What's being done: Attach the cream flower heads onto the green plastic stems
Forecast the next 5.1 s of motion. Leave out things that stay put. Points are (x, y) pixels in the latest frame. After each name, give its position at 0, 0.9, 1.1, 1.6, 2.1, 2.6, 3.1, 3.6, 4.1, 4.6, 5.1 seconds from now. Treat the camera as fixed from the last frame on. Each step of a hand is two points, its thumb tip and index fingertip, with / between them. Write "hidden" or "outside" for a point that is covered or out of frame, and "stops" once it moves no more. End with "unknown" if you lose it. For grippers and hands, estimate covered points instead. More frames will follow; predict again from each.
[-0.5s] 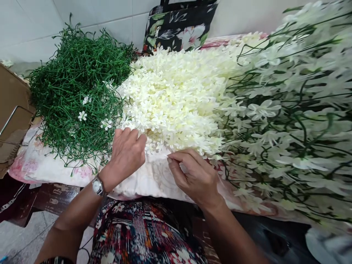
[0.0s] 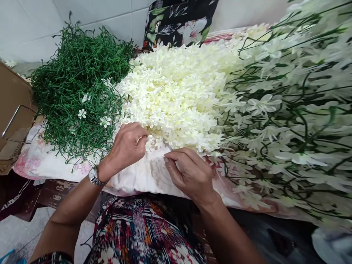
cream flower head: (150, 141) (146, 165) (146, 167) (146, 169) (150, 172) (145, 183) (145, 176) (145, 177) (141, 179) (127, 166) (130, 163)
green plastic stem: hidden hidden hidden hidden hidden hidden hidden (104, 153) (107, 159) (122, 147) (104, 159)
left hand: (144, 137)/(147, 142) (147, 164)/(144, 162) (146, 165)/(144, 163) (145, 169)/(149, 165) (138, 178)/(141, 160) (144, 180)/(145, 184) (112, 146)/(112, 147) (103, 146)/(105, 149) (103, 149)/(103, 151) (123, 152)/(123, 156) (98, 152)/(98, 154)
right hand: (169, 160)/(165, 159) (157, 171)/(154, 175) (157, 171)/(153, 175) (155, 170)/(152, 174) (154, 175)/(152, 174) (149, 183)/(143, 174) (150, 178)/(144, 174) (151, 178)/(145, 175) (146, 179)/(140, 177) (132, 168)/(127, 169) (138, 163)/(134, 165)

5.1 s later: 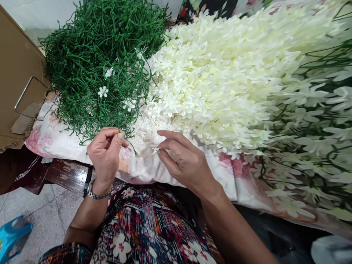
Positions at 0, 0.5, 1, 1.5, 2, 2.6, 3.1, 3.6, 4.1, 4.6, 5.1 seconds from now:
cream flower head: (155, 150) (162, 176) (163, 185) (183, 196) (173, 186) (172, 183) (170, 182) (171, 183) (169, 178) (168, 181) (168, 184)
green plastic stem: (128, 142) (152, 152) (154, 163) (156, 164) (165, 180) (169, 179) (168, 178) (167, 180) (166, 175) (165, 178) (166, 181)
left hand: (121, 133)/(122, 135) (152, 153)/(153, 153) (158, 157)/(160, 162) (157, 164)/(164, 166) (166, 179)/(174, 186) (166, 178)/(174, 182) (164, 176)/(169, 184) (163, 176)/(163, 187) (165, 174)/(166, 182) (165, 176)/(166, 185) (161, 177)/(160, 188)
right hand: (164, 151)/(160, 152) (168, 175)/(162, 173) (170, 185)/(164, 186) (185, 191)/(179, 189) (181, 187)/(174, 184) (180, 184)/(173, 181) (176, 182)/(172, 181) (174, 182)/(172, 183) (173, 180)/(169, 176) (175, 181)/(170, 181) (174, 180)/(172, 186)

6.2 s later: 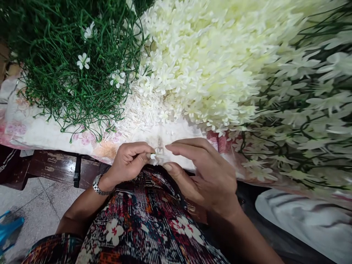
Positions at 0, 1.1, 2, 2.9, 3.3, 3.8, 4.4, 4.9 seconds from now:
cream flower head: (158, 156) (157, 152) (157, 154) (143, 143) (122, 120) (117, 165) (113, 148) (111, 140)
green plastic stem: hidden (154, 153) hidden hidden (135, 151) (139, 159) (133, 145) (133, 134)
left hand: (155, 154)/(155, 163) (154, 153)/(155, 161) (153, 153)/(153, 162) (144, 140)/(144, 148) (129, 125)/(127, 132) (139, 159)/(142, 156) (136, 143)/(135, 147) (143, 137)/(136, 136)
right hand: (166, 163)/(165, 152) (161, 155)/(158, 154) (166, 158)/(163, 150) (167, 158)/(166, 148) (141, 173)/(134, 168) (159, 165)/(148, 162) (175, 118)/(171, 119) (177, 124)/(175, 124)

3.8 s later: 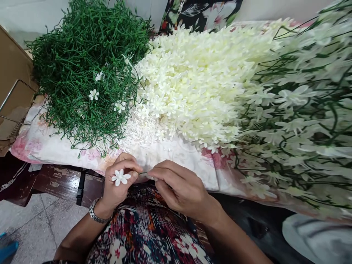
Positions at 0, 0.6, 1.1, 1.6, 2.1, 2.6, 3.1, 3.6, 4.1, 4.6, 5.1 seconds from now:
cream flower head: (120, 177) (117, 163) (116, 155) (114, 165) (108, 160) (113, 160) (116, 162) (119, 165) (121, 167) (118, 166) (121, 167)
green plastic stem: (140, 173) (135, 160) (134, 151) (135, 162) (126, 156) (132, 154) (136, 156) (138, 161) (140, 165) (139, 167) (144, 169)
cream flower head: hidden (169, 134) (171, 138) (143, 166) (133, 156) (139, 157) (141, 157) (142, 161) (142, 163) (143, 164) (153, 165)
left hand: (139, 173)/(142, 171) (137, 159)/(137, 162) (143, 154)/(137, 153) (139, 163)/(135, 165) (127, 157)/(126, 157) (133, 156)/(132, 157) (138, 158)/(137, 159) (141, 163)/(140, 165) (143, 166)/(141, 167) (142, 169)/(139, 170) (146, 169)/(147, 171)
right hand: (158, 179)/(147, 176) (171, 138)/(167, 138) (172, 143)/(170, 143) (154, 163)/(149, 159) (148, 146)/(147, 150) (149, 162)/(145, 165) (147, 161)/(142, 163) (149, 164)/(145, 165) (150, 168)/(143, 164) (149, 170)/(144, 168) (159, 169)/(158, 168)

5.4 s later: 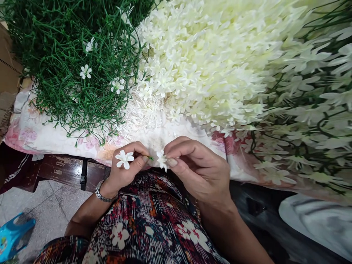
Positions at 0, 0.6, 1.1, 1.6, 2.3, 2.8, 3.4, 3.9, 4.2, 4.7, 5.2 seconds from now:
cream flower head: (124, 159) (134, 167) (142, 163) (139, 161) (141, 158) (138, 156) (126, 151) (135, 158) (137, 159) (136, 165) (127, 160)
green plastic stem: (150, 158) (155, 160) (157, 156) (155, 153) (153, 151) (152, 152) (148, 153) (152, 152) (152, 152) (152, 153) (149, 151)
cream flower head: (162, 160) (162, 160) (161, 156) (159, 154) (157, 151) stops
right hand: (168, 160)/(167, 160) (166, 162)/(164, 160) (164, 160)/(163, 158) (160, 157)/(159, 154) (157, 156)/(156, 153) (156, 155)/(153, 153) (162, 159)/(158, 153) (161, 153)/(157, 154) (160, 154)/(156, 153) (162, 153)/(160, 156) (165, 159)/(161, 151)

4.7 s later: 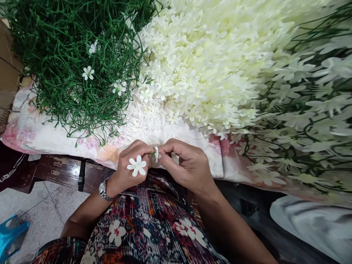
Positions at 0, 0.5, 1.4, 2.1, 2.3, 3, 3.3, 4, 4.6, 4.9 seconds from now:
cream flower head: (136, 166) (128, 160) (131, 162) (123, 157) (125, 158) (130, 161) (133, 160) (117, 143) (125, 144) hidden
cream flower head: (157, 154) (155, 153) (152, 152) (153, 152) (153, 153) (151, 150) (151, 150) (151, 147) (150, 149) hidden
left hand: (149, 155)/(155, 155) (150, 153)/(152, 156) (149, 153)/(153, 157) (150, 154)/(152, 155) (150, 154)/(153, 156) (148, 152)/(151, 155) (149, 152)/(152, 156) (147, 153)/(145, 153) (147, 152)/(147, 155) (154, 160)/(153, 128)
right hand: (162, 154)/(160, 157) (165, 160)/(162, 152) (158, 153)/(153, 154) (162, 156)/(157, 153) (161, 156)/(157, 155) (158, 152)/(154, 154) (156, 152)/(152, 153) (163, 155)/(156, 145) (157, 153)/(154, 155) unknown

